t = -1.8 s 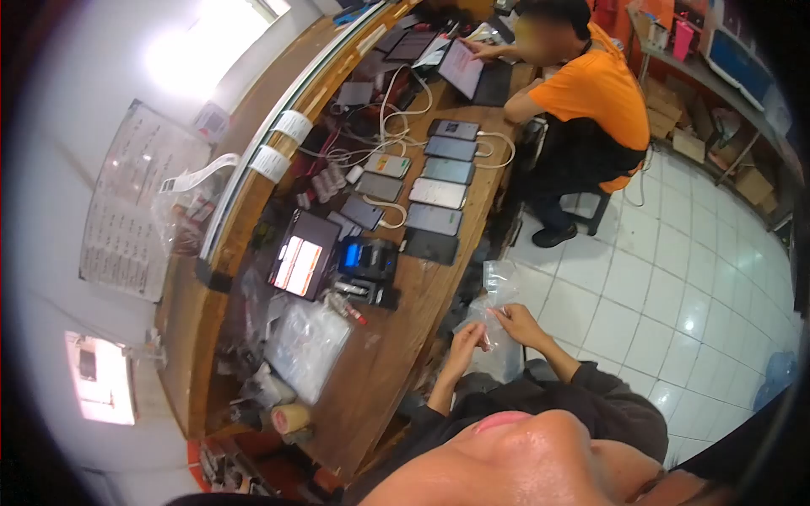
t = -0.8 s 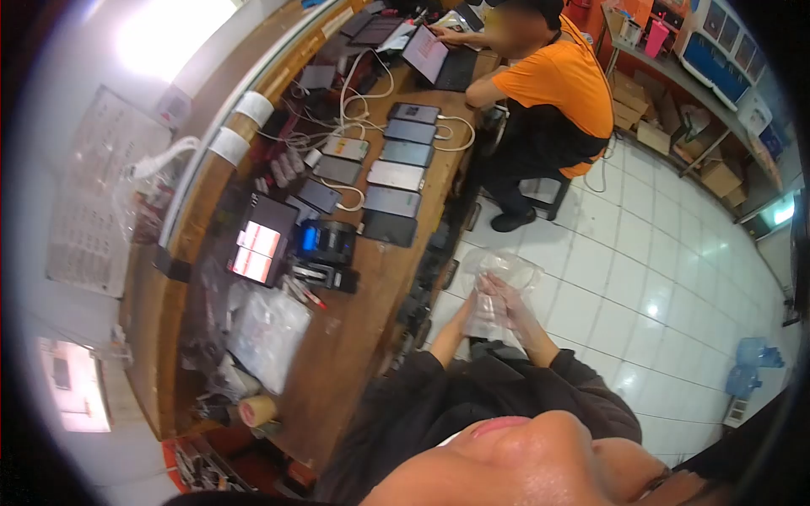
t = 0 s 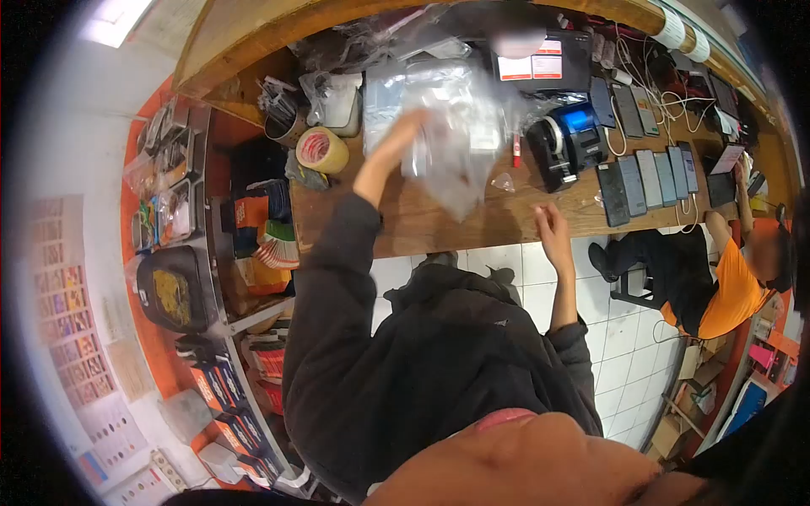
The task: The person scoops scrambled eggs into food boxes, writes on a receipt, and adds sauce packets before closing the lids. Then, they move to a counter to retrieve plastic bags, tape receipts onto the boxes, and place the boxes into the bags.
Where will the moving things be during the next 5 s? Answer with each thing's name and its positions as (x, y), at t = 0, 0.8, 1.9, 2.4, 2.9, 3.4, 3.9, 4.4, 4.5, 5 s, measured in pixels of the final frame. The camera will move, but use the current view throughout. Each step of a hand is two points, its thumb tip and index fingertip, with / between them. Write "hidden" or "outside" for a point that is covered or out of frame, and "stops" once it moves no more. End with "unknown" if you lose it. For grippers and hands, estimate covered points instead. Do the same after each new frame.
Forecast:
small clear plastic bag: (456, 145) (439, 92) hidden hidden hidden hidden hidden hidden hidden hidden
large clear plastic bag: hidden hidden hidden (411, 102) (402, 67) (420, 108) (585, 209) (618, 305) (617, 327) (632, 345)
left hand: (425, 111)/(438, 117) (423, 96)/(422, 90) (396, 36)/(394, 37) (402, 46)/(405, 49) (376, 59)/(375, 56) (332, 106)/(347, 105) (499, 183)/(511, 198) (624, 310)/(619, 313) (639, 320)/(632, 322) (622, 341)/(622, 333)
right hand: (540, 205)/(533, 206) (453, 141)/(455, 132) (455, 84)/(461, 67) (419, 49)/(444, 33) (418, 52)/(436, 33) (416, 128)/(428, 101) (582, 242)/(647, 198) (636, 329)/(629, 304) (640, 326)/(626, 311) (660, 319)/(654, 321)

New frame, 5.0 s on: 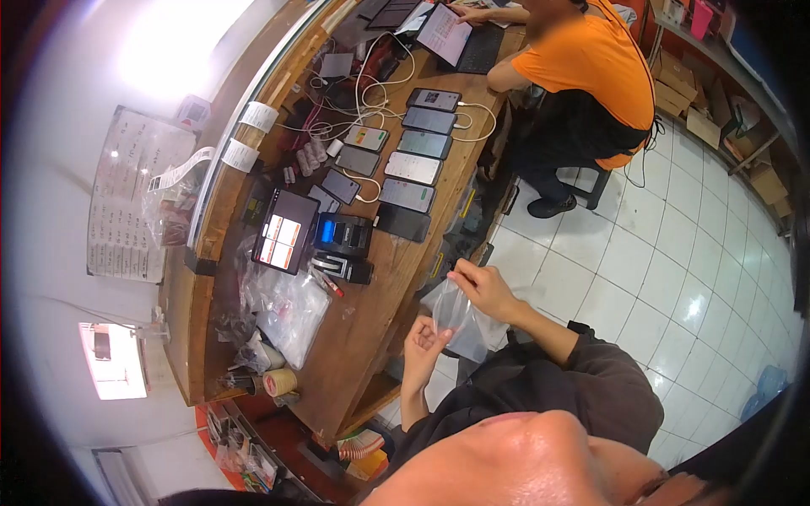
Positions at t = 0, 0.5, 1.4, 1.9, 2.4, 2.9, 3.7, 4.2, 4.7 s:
large clear plastic bag: (464, 319) (499, 279) (472, 314) (483, 314) (479, 315) (491, 286) (506, 298) (496, 301) (527, 318)
left hand: (451, 329)/(440, 325) (455, 306)/(461, 306) (438, 309)/(435, 308) (443, 309)/(451, 313) (476, 308)/(471, 303) (493, 308)/(497, 300) (506, 313)/(508, 306) (451, 292)/(440, 294) (461, 323)/(463, 323)
right hand: (451, 274)/(461, 277) (463, 295)/(471, 287) (464, 324)/(475, 315) (467, 332)/(477, 322) (467, 292)/(466, 299) (508, 271)/(511, 281) (495, 306)/(496, 313) (540, 283)/(549, 271) (591, 299)/(594, 290)

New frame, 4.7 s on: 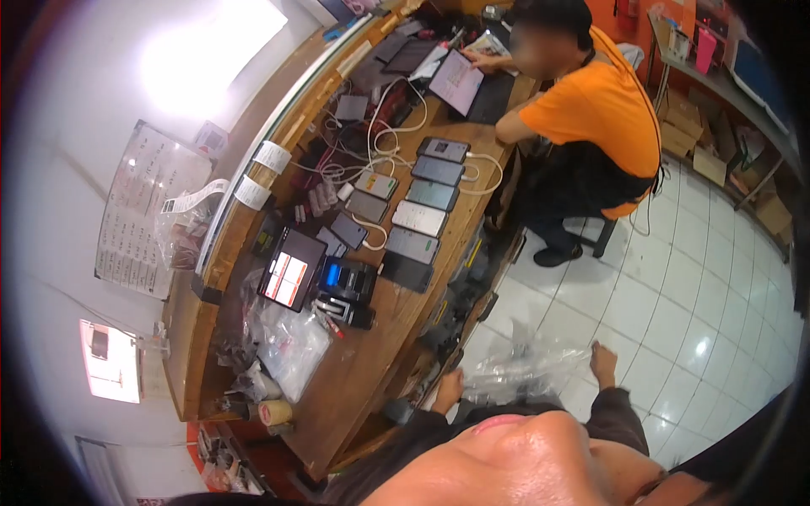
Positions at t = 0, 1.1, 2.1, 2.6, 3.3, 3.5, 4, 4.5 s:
large clear plastic bag: (525, 369) (534, 368) (482, 360) (521, 379) (486, 351) (485, 372) (488, 368) (482, 354)
left hand: (459, 372)/(460, 372) (482, 375)/(477, 369) (445, 359)/(443, 349) (475, 403)/(477, 393) (454, 375)/(453, 364) (442, 360)/(438, 354) (442, 393)/(441, 388) (445, 403)/(446, 396)
right hand: (591, 350)/(595, 341) (583, 398)/(584, 396) (509, 333)/(502, 319) (561, 389)/(565, 382) (530, 340)/(527, 330) (535, 335)/(532, 321) (555, 371)/(549, 359) (557, 380)/(547, 372)

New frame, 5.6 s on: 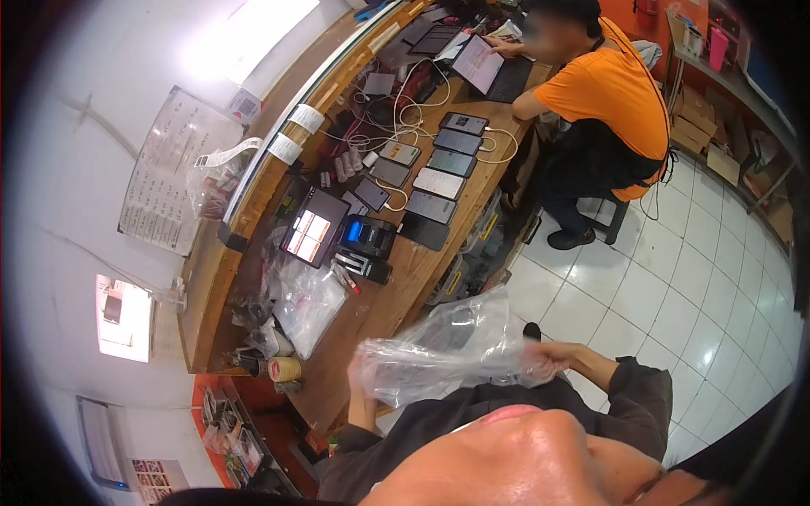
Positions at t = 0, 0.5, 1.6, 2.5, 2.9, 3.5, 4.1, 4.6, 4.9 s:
large clear plastic bag: (445, 352) (431, 343) (342, 366) (340, 345) (347, 352) hidden hidden hidden (344, 349)
left hand: (359, 346)/(380, 340) (362, 358)/(371, 354) (290, 357)/(295, 362) (323, 345)/(319, 334) (376, 347)/(343, 333) unknown
right hand: (528, 329)/(514, 342) (495, 322)/(486, 333) (421, 343)/(412, 346) (372, 341)/(374, 336) (416, 223)/(413, 216) (442, 182)/(434, 173) (445, 188)/(440, 183) (469, 198)/(497, 196) (467, 198)/(492, 196)

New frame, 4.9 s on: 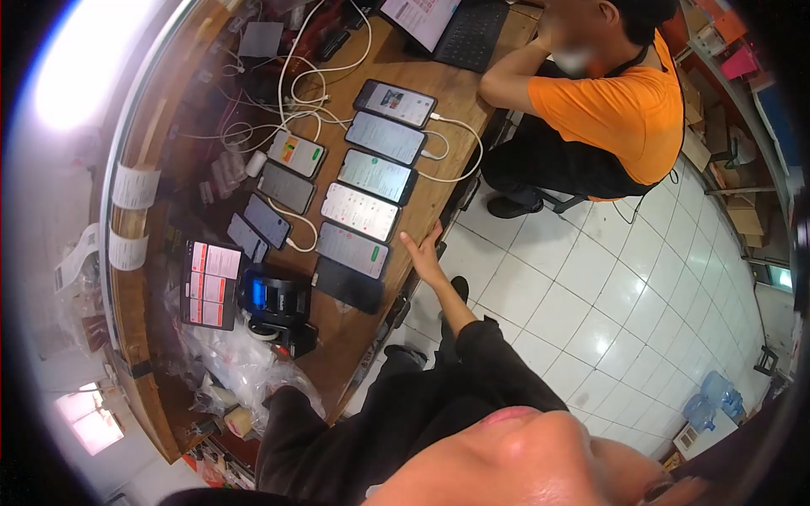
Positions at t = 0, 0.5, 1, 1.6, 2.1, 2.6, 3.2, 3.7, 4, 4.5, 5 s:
large clear plastic bag: (289, 392) (269, 391) (267, 391) (265, 390) (268, 391) (268, 390) (268, 396) (280, 398) (289, 399) (306, 387) (315, 378)
left hand: (300, 384)/(279, 378) (320, 380)/(299, 375) (325, 378)/(304, 374) (325, 376)/(306, 372) (325, 376)/(308, 372) (324, 375)/(308, 372) (322, 374)/(308, 371) (302, 379)/(289, 375) (291, 383)/(284, 381) (288, 411)/(262, 396) (303, 414)/(269, 394)

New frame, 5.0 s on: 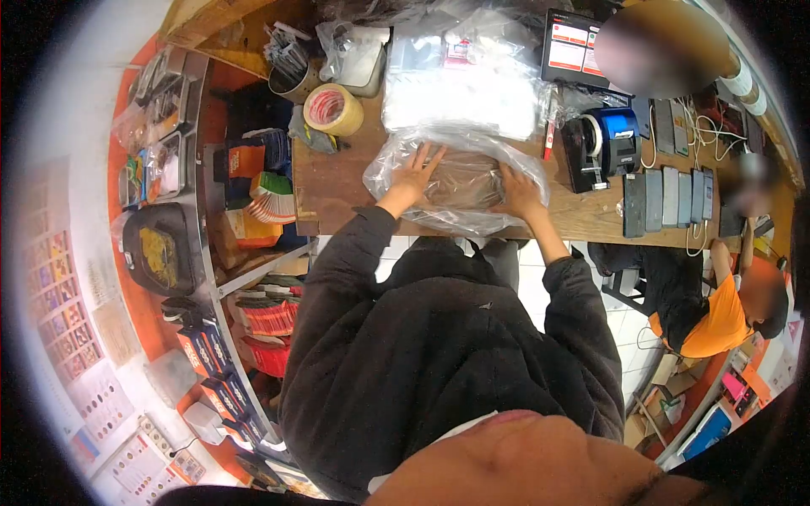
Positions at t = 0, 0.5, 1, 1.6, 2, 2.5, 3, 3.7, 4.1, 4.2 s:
stack of orange Mang Katsu food boxes: (204, 348) (204, 348) (204, 348) (204, 348) (204, 348) (204, 348) (204, 348) (212, 364) (217, 308) (280, 276)
left hand: (433, 199)/(444, 142) (451, 179)/(454, 138) (453, 199)/(458, 130) (495, 225)/(495, 207) (301, 331)/(302, 319) (260, 323)/(261, 315) (212, 379)/(215, 374) (230, 380)/(231, 371) (221, 329)/(223, 313) (258, 294)/(261, 270)
right hand: (489, 199)/(494, 153) (466, 211)/(463, 176) (508, 204)/(507, 167) (545, 168)/(548, 178) (319, 308)/(329, 304) (272, 258)/(297, 258) (185, 326)/(193, 322) (186, 365)/(189, 344) (213, 322)/(218, 284) (293, 304)/(312, 261)

